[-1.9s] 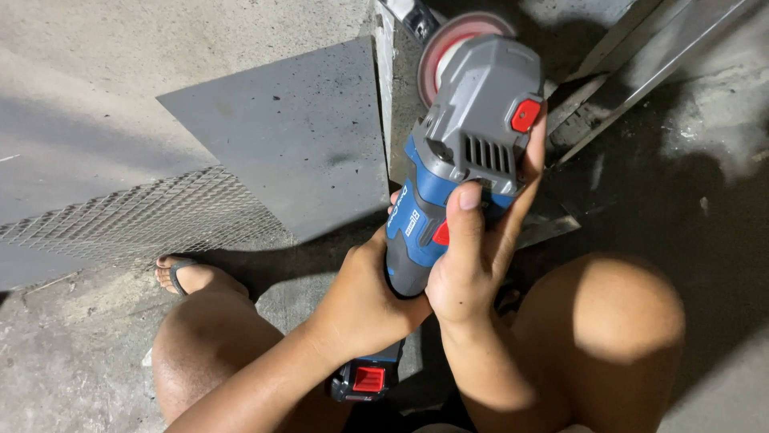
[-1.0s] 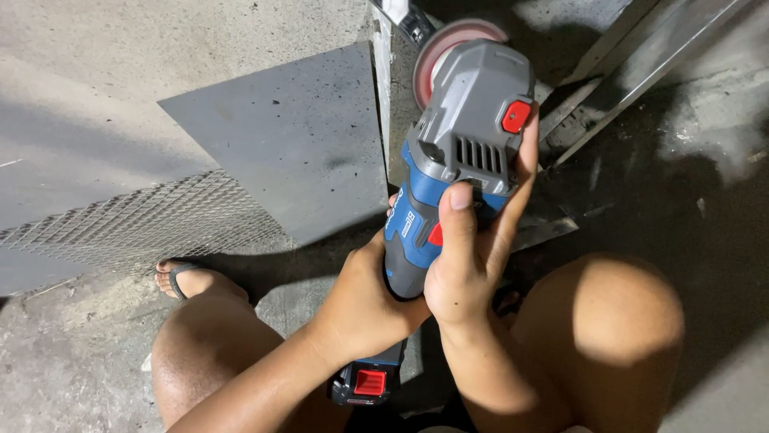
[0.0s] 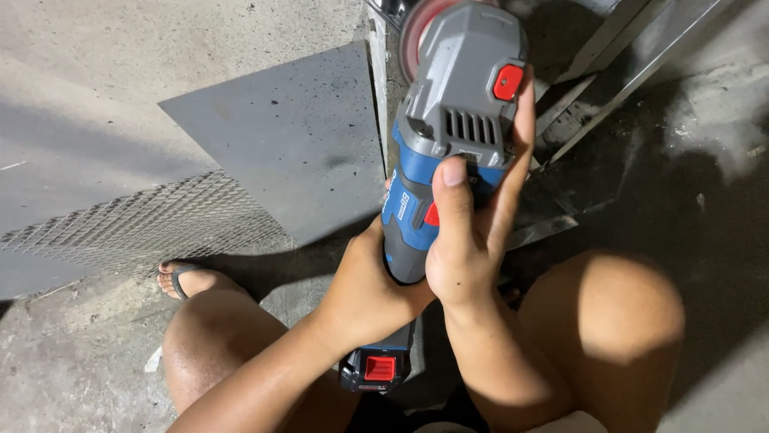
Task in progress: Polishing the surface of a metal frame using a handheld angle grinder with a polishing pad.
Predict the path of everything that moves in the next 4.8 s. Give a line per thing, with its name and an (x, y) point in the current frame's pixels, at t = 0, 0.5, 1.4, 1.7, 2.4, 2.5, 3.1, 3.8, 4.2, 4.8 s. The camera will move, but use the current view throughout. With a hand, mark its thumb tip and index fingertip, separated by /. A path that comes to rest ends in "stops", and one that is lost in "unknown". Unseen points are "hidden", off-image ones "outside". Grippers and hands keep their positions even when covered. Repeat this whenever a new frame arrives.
blue and grey cordless angle grinder: (435, 171) (441, 176) (437, 173) (433, 171) (459, 184) (457, 187) (451, 179) (458, 184) (447, 180) (454, 183)
right hand: (449, 171)/(520, 83) (457, 171)/(524, 93) (452, 172)/(522, 90) (446, 169)/(515, 84) (487, 181)/(544, 118) (481, 184)/(549, 123) (473, 177)/(535, 102) (480, 181)/(542, 118) (470, 179)/(528, 106) (477, 180)/(535, 116)

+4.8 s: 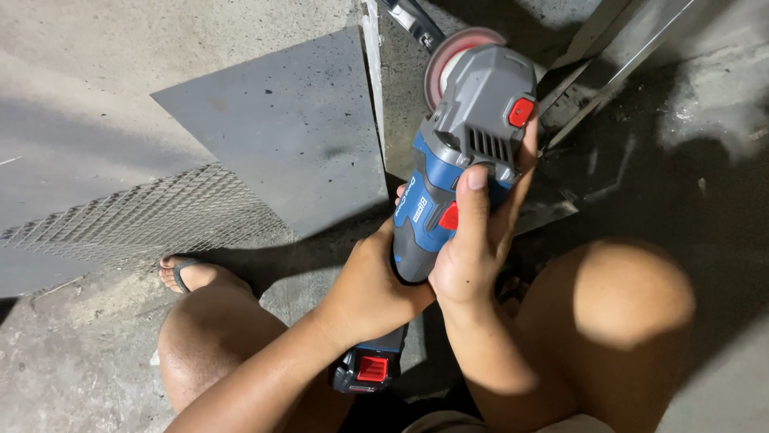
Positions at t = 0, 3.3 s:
right hand: (473, 177)/(527, 116) (503, 149)/(551, 66)

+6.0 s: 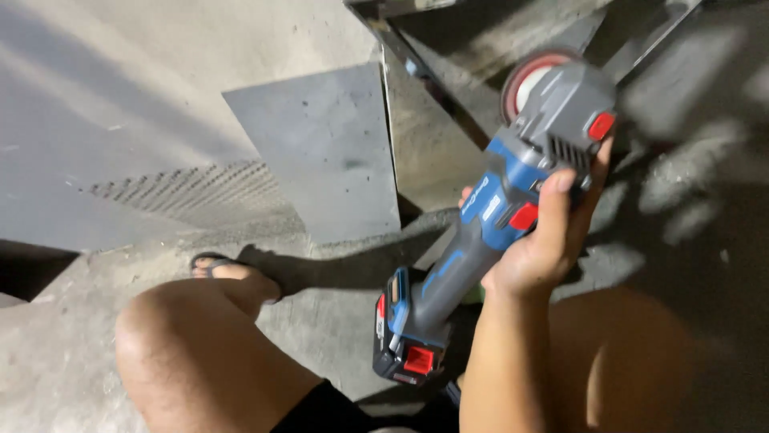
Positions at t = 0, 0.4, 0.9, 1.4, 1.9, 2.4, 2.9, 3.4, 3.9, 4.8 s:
blue and grey cordless angle grinder: (507, 202) (513, 176) (509, 162) (501, 164) (509, 177) (507, 168) (515, 168) (511, 174) (507, 170) (506, 164)
right hand: (556, 182)/(596, 131) (559, 164)/(594, 126) (550, 136)/(580, 109) (468, 157)/(568, 107) (477, 162)/(582, 125) (477, 156)/(580, 114) (485, 161)/(587, 118) (485, 159)/(583, 121) (482, 155)/(584, 112) (481, 148)/(584, 105)

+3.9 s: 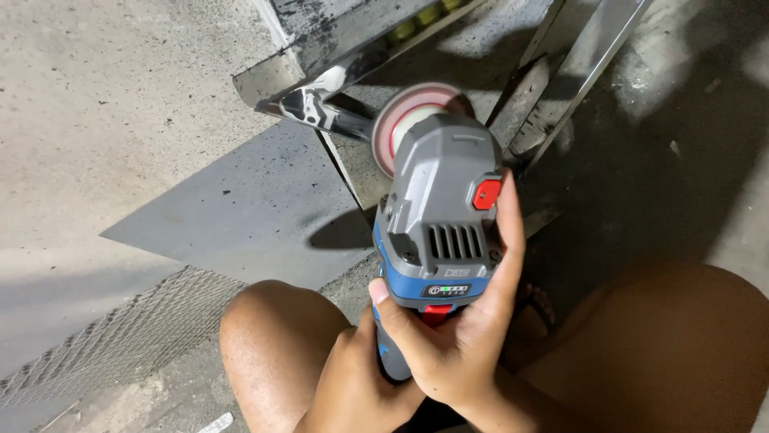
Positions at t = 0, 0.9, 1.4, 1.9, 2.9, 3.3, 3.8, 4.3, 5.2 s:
left hand: (425, 370)/(399, 304) (419, 371)/(397, 304) (423, 371)/(397, 308) (419, 371)/(393, 310) (418, 371)/(392, 307) (415, 370)/(389, 305) (426, 373)/(404, 315) (430, 375)/(405, 315) (434, 375)/(417, 321)
right hand: (383, 294)/(503, 187) (376, 294)/(498, 183) (379, 288)/(499, 181) (376, 290)/(498, 183) (372, 284)/(496, 178) (369, 288)/(494, 175) (391, 284)/(510, 183) (387, 293)/(508, 184) (411, 306)/(521, 199)

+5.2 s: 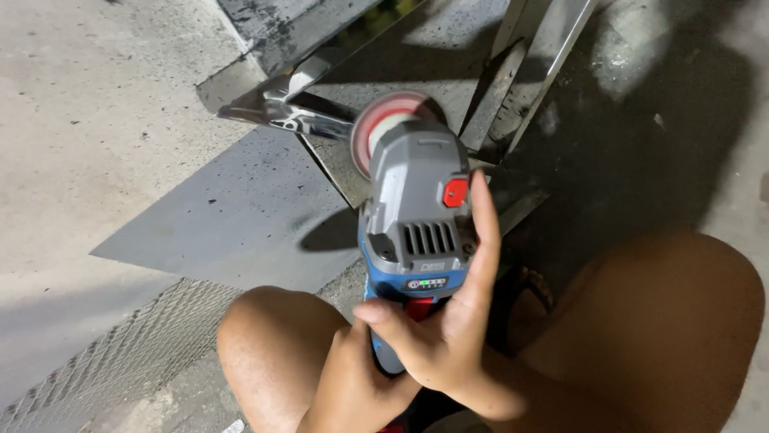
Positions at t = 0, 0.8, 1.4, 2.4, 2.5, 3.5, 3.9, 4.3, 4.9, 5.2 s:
left hand: (419, 366)/(399, 313) (425, 367)/(402, 304) (427, 368)/(405, 309) (426, 365)/(401, 310) (424, 364)/(399, 305) (421, 361)/(396, 299) (421, 368)/(398, 312) (416, 368)/(394, 310) (411, 368)/(386, 302) (416, 367)/(391, 308)
right hand: (375, 300)/(478, 185) (430, 276)/(478, 187) (435, 270)/(480, 185) (434, 261)/(477, 176) (433, 262)/(476, 173) (428, 262)/(471, 167) (360, 290)/(484, 175) (361, 285)/(469, 175) (350, 291)/(458, 169) (358, 287)/(465, 173)

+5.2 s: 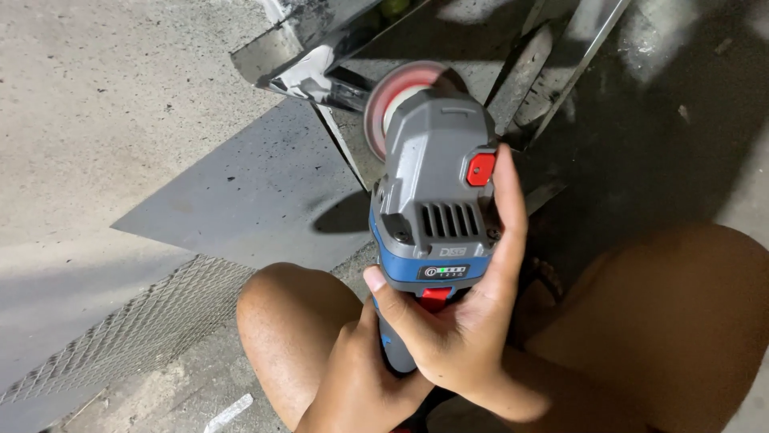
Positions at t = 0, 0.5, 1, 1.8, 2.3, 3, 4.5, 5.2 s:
right hand: (378, 278)/(503, 162) (366, 286)/(489, 155) (371, 279)/(491, 158) (380, 276)/(505, 158) (361, 273)/(493, 146) (372, 270)/(500, 149) (386, 280)/(504, 168) (443, 259)/(430, 204)

